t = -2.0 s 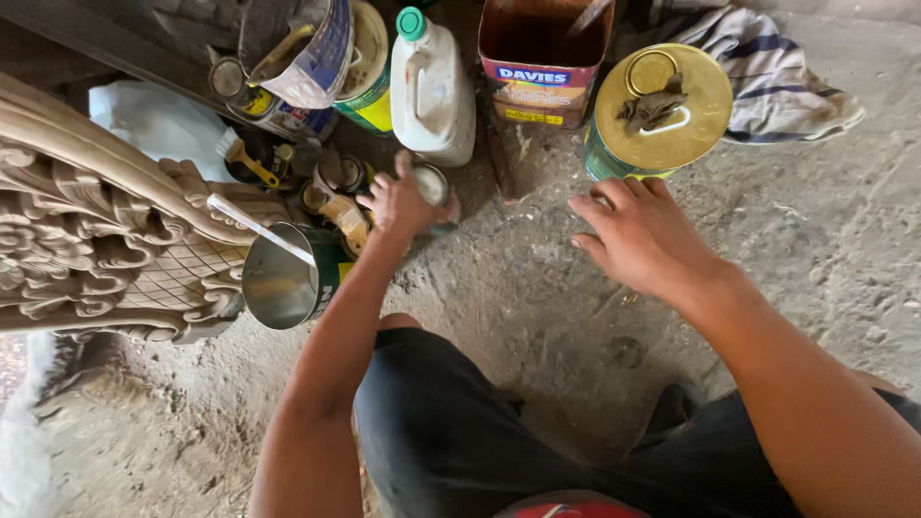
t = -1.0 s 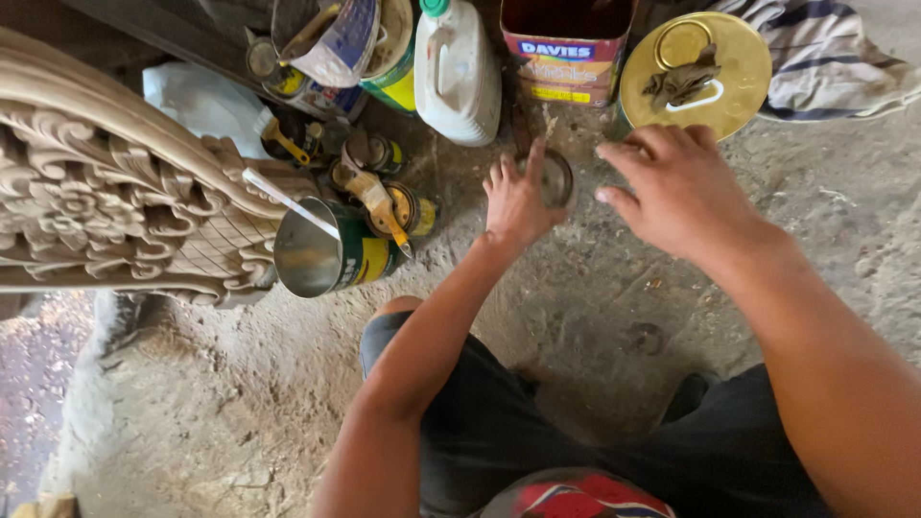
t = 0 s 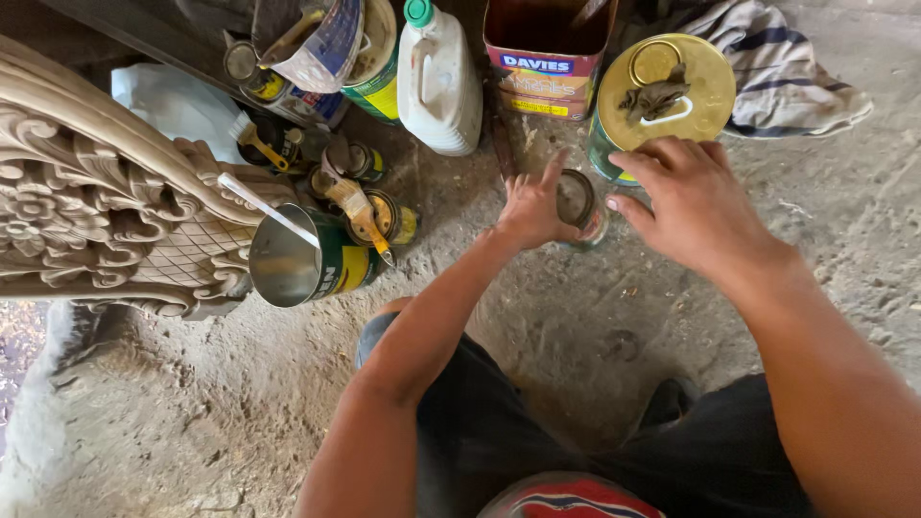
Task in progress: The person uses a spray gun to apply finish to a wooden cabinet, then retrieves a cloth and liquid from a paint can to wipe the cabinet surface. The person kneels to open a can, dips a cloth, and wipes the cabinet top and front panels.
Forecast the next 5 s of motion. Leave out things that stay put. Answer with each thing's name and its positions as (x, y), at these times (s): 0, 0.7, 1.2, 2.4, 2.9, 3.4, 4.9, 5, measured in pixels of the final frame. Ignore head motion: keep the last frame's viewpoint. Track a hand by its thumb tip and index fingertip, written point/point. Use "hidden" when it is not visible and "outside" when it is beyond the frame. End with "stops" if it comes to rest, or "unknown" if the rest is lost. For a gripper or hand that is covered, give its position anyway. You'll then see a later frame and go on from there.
small round tin can: (578, 209) (585, 195) (585, 192) (587, 193) (567, 188) stops
wooden-handled chisel: (502, 142) (502, 142) (502, 142) (502, 142) (503, 146) (525, 168) (675, 234) (671, 236)
left hand: (578, 239)/(560, 146) (578, 236)/(576, 164) (566, 211)/(586, 164) (573, 232)/(592, 166) (526, 172)/(491, 169) (544, 244)/(535, 245) (563, 221)/(562, 165) (562, 218)/(562, 164)
right hand: (613, 205)/(618, 154) (633, 193)/(634, 142) (662, 178)/(666, 128) (631, 230)/(634, 200) (631, 229)/(630, 196) (549, 216)/(564, 183) (642, 227)/(643, 213) (637, 225)/(642, 214)

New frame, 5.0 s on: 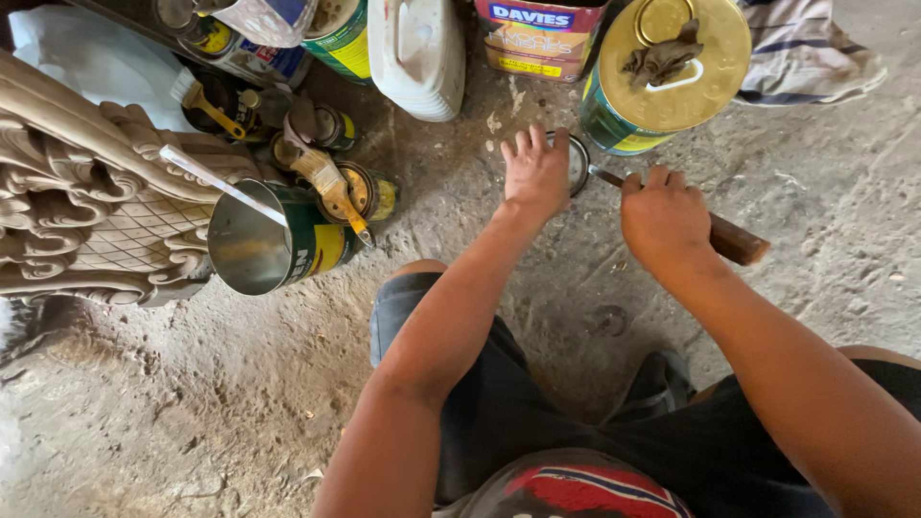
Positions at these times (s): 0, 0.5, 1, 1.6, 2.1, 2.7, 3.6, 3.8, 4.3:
small round tin can: (566, 165) (569, 162) (570, 164) (563, 159) (537, 153) stops
small round metal lid: (563, 163) (563, 159) (564, 163) (557, 158) (479, 141) (465, 164) stops
wooden-handled chisel: (679, 217) (634, 206) (631, 207) (624, 200) (633, 190) (639, 148) hidden hidden hidden
left hand: (556, 192)/(558, 132) (552, 177)/(561, 126) (559, 189)/(568, 127) (555, 174)/(565, 124) (472, 118)/(470, 119) (564, 160)/(542, 136) unknown
right hand: (637, 202)/(643, 189) (620, 211)/(622, 202) (623, 212)/(626, 201) (622, 208)/(626, 202) (627, 201)/(633, 194) (622, 116)/(645, 115) unknown

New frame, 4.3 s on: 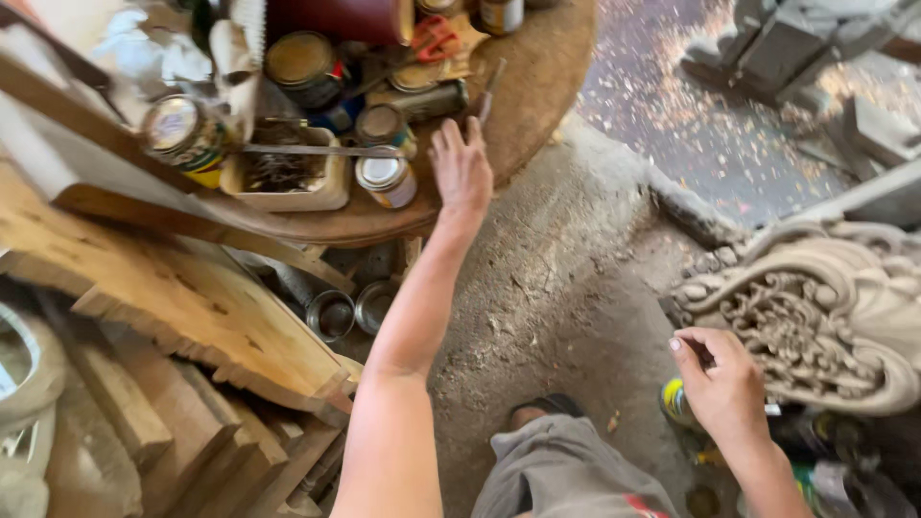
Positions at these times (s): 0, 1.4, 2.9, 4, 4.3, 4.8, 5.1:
left hand: (476, 148)/(470, 114) outside outside outside outside outside outside
right hand: (677, 346)/(683, 337) outside outside outside outside outside outside

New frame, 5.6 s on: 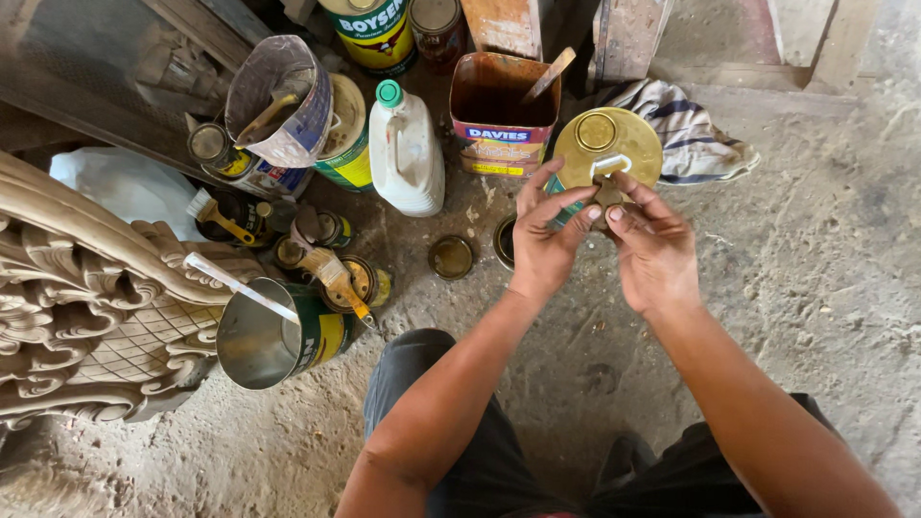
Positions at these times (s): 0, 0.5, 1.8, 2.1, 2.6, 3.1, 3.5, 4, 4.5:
small round tin can: (508, 242) (508, 242) (547, 226) (570, 227) (563, 215) (520, 214) (502, 223) (495, 211) (489, 211)
small brown stained cloth: (609, 197) (598, 211) (641, 238) (677, 212) (669, 204) (598, 178) (637, 160) (684, 138) (650, 181)
left hand: (600, 218)/(593, 192) (586, 227)/(583, 208) (562, 254)/(518, 195) (577, 262)/(540, 193) (585, 251)/(542, 175) (597, 245)/(554, 132) (612, 251)/(555, 135) (601, 242)/(539, 126) (594, 241)/(536, 129)
right hand: (619, 214)/(617, 187) (606, 217)/(599, 200) (636, 243)/(640, 228) (673, 219)/(675, 196) (681, 213)/(679, 190) (629, 191)/(591, 178) (627, 189)/(640, 175) (688, 133)/(674, 118) (667, 182)/(667, 168)

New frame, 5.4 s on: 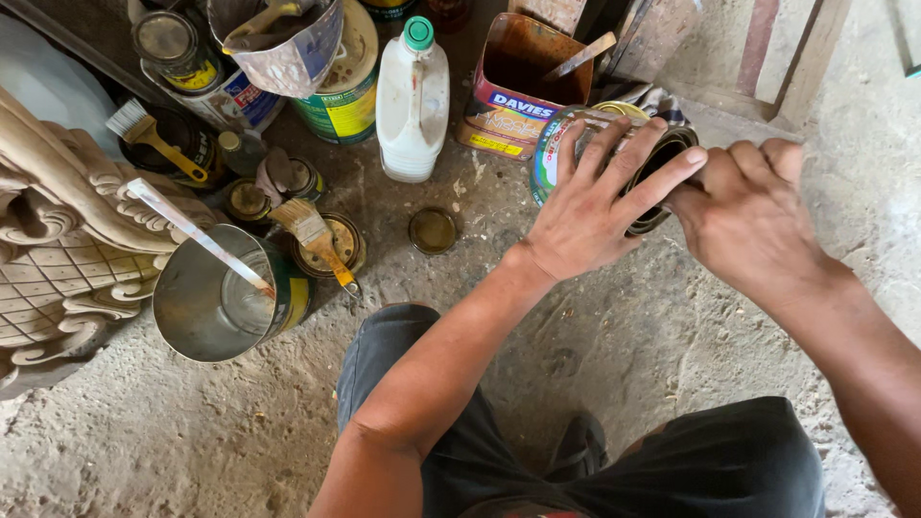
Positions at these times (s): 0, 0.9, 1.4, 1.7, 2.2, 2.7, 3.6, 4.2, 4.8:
small round tin can: (627, 170) (632, 177) (638, 194) (643, 193) (647, 199) (645, 199) (538, 209) (504, 214) (611, 209)
small brown stained cloth: hidden (648, 205) (654, 230) (662, 232) (660, 232) (685, 224) (659, 214) (746, 213) (901, 293)
left hand: (649, 220)/(698, 156) (642, 229)/(629, 111) (643, 246)/(648, 132) (647, 244)/(660, 140) (648, 252)/(658, 139) (638, 253)/(654, 140) (539, 246)/(529, 168) (516, 246)/(481, 173) (809, 312)/(867, 238)
right hand: (697, 210)/(688, 207) (656, 215)/(651, 206) (662, 247)/(649, 224) (659, 248)/(661, 226) (660, 246)/(667, 224) (686, 228)/(686, 212) (667, 213)/(665, 206) (766, 218)/(755, 211) (915, 292)/(908, 285)

